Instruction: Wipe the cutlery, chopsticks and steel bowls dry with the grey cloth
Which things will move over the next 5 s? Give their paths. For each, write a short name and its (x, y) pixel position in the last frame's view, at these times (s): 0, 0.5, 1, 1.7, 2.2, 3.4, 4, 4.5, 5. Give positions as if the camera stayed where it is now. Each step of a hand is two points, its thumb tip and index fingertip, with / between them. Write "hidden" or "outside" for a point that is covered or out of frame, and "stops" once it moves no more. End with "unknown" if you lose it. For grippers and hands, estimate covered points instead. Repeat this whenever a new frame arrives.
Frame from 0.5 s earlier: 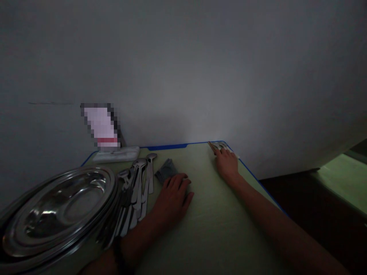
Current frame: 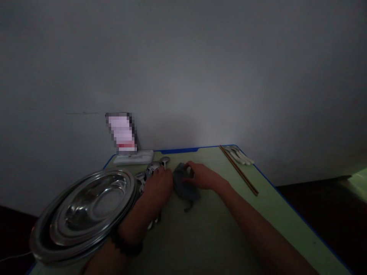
grey cloth: (185, 186) (182, 177) (194, 158) (175, 136) (171, 142) (185, 144) (184, 144) (198, 138) (186, 151)
long steel soup spoon: (164, 167) (163, 166) (164, 164) (165, 160) (168, 162) hidden hidden (167, 152) (183, 158)
right hand: (185, 180)/(185, 170) (183, 191)/(186, 173) (196, 161)/(198, 160) (203, 127)/(189, 132) (186, 139)/(187, 136) (194, 136)/(192, 136) (198, 135)/(192, 138) (205, 130)/(204, 128) (197, 138)/(190, 144)

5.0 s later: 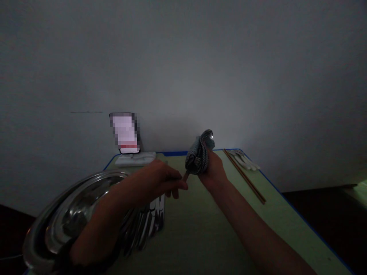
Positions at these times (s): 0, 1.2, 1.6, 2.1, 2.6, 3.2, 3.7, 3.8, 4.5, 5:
grey cloth: (198, 154) (214, 172) (207, 175) (192, 174) (189, 176) (195, 146) (188, 155) (189, 156) (208, 177) (203, 150)
long steel soup spoon: (195, 162) (178, 157) (178, 161) (164, 147) (153, 138) (170, 143) (172, 153) (172, 155) (175, 171) (186, 162)
left hand: (188, 186)/(183, 197) (156, 149)/(155, 152) (160, 152)/(159, 157) (167, 142)/(168, 149) (164, 138)/(168, 145) (174, 149)/(175, 163) (182, 165)/(176, 182) (181, 168)/(174, 184) (164, 172)/(167, 177) (183, 164)/(180, 172)
right hand: (204, 140)/(196, 146) (203, 164)/(199, 165) (194, 167)/(193, 170) (181, 161)/(178, 165) (178, 162)/(176, 167) (209, 136)/(195, 136) (190, 145)/(186, 147) (190, 146)/(188, 146) (196, 178)/(190, 174) (210, 139)/(202, 142)

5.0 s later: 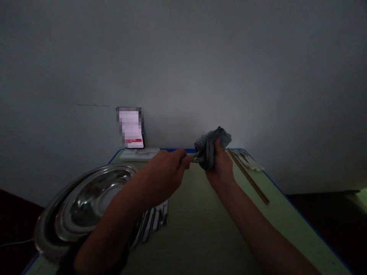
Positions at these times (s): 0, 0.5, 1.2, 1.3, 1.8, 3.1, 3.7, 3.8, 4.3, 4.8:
grey cloth: (210, 147) (212, 142) (216, 141) (219, 140) (202, 149) (211, 142) (221, 155) (220, 167) (195, 175) (211, 145)
long steel soup spoon: (194, 158) (188, 151) (200, 155) (202, 158) (207, 145) (198, 156) (190, 148) (188, 155) (184, 151) (181, 147)
left hand: (191, 159)/(187, 168) (182, 157)/(179, 167) (202, 165)/(197, 175) (197, 170)/(191, 185) (194, 164)/(191, 180) (193, 172)/(187, 183) (172, 150)/(161, 164) (170, 152)/(162, 165) (179, 169)/(169, 180) (164, 157)/(154, 173)
right hand: (218, 136)/(209, 139) (213, 135)/(209, 133) (223, 128)/(215, 129) (225, 126)/(216, 128) (208, 138)/(198, 143) (217, 131)/(208, 132) (215, 152)/(211, 147) (213, 164)/(207, 161) (189, 178)/(183, 176) (206, 140)/(204, 139)

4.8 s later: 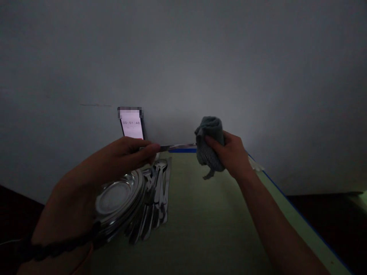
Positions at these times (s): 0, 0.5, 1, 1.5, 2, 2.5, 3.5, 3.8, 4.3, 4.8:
grey cloth: (210, 144) (202, 148) (212, 149) (200, 181) (208, 152) (204, 149) (200, 150) (212, 142) (206, 147) (194, 157)
long steel soup spoon: (181, 146) (203, 148) (183, 145) (180, 146) (176, 147) (202, 149) (189, 153) (184, 154) (191, 159) (191, 141)
left hand: (163, 155)/(154, 170) (196, 166)/(186, 181) (165, 145)/(158, 157) (178, 171)/(172, 180) (157, 144)/(149, 159) (191, 161)/(183, 174) (187, 164)/(176, 178) (175, 165)/(166, 179) (178, 173)/(180, 184) (172, 146)/(170, 149)
right hand: (205, 139)/(204, 138) (210, 136)/(202, 136) (208, 144)/(203, 139) (193, 180)/(186, 179) (202, 148)/(200, 147) (212, 136)/(203, 139) (205, 137)/(199, 139) (209, 135)/(207, 131) (211, 133)/(206, 136) (190, 145)/(188, 153)

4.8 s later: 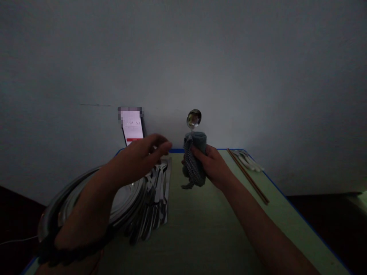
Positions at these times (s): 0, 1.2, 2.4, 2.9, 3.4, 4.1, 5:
grey cloth: (194, 157) (200, 177) (198, 167) (202, 146) (200, 154) (205, 151) (205, 186)
long steel soup spoon: (192, 141) (178, 158) (170, 136) (160, 136) (181, 146) (191, 158) (207, 148)
left hand: (173, 147)/(171, 149) (164, 150)/(162, 160) (174, 133)/(177, 143) (165, 136)/(167, 151) (182, 154)/(176, 171) (192, 162)/(185, 177) (205, 153)/(202, 170)
right hand: (191, 146)/(189, 153) (193, 170)/(191, 173) (190, 157)/(190, 164) (208, 138)/(197, 137) (200, 143)/(194, 140) (202, 141)/(202, 149) (209, 152)/(197, 147)

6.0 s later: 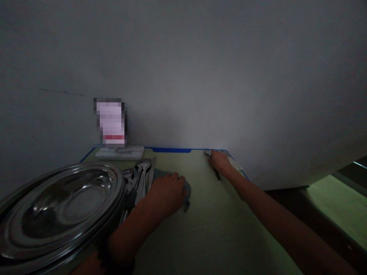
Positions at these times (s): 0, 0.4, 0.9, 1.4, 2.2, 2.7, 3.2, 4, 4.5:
grey cloth: (177, 186) (178, 190) (177, 178) (193, 172) (192, 173) (192, 173) (193, 174) (203, 168) (193, 163)
small steel spoon: hidden (137, 179) (137, 179) hidden hidden hidden (157, 163) (176, 171) (176, 180)
left hand: (186, 191)/(182, 189) (174, 190)/(178, 178) (148, 189)/(146, 180) (158, 175)/(154, 172) (156, 175)/(150, 170) (156, 173)/(153, 166) (150, 162)/(151, 157) (172, 172)/(173, 165) (178, 176)/(172, 174)
right hand: (211, 159)/(211, 156) (192, 166)/(190, 165) (182, 184)/(181, 181) (196, 169)/(192, 172) (195, 169)/(190, 172) (194, 170)/(190, 172) (196, 169)/(191, 172) (205, 166)/(198, 164) (197, 163)/(194, 164)

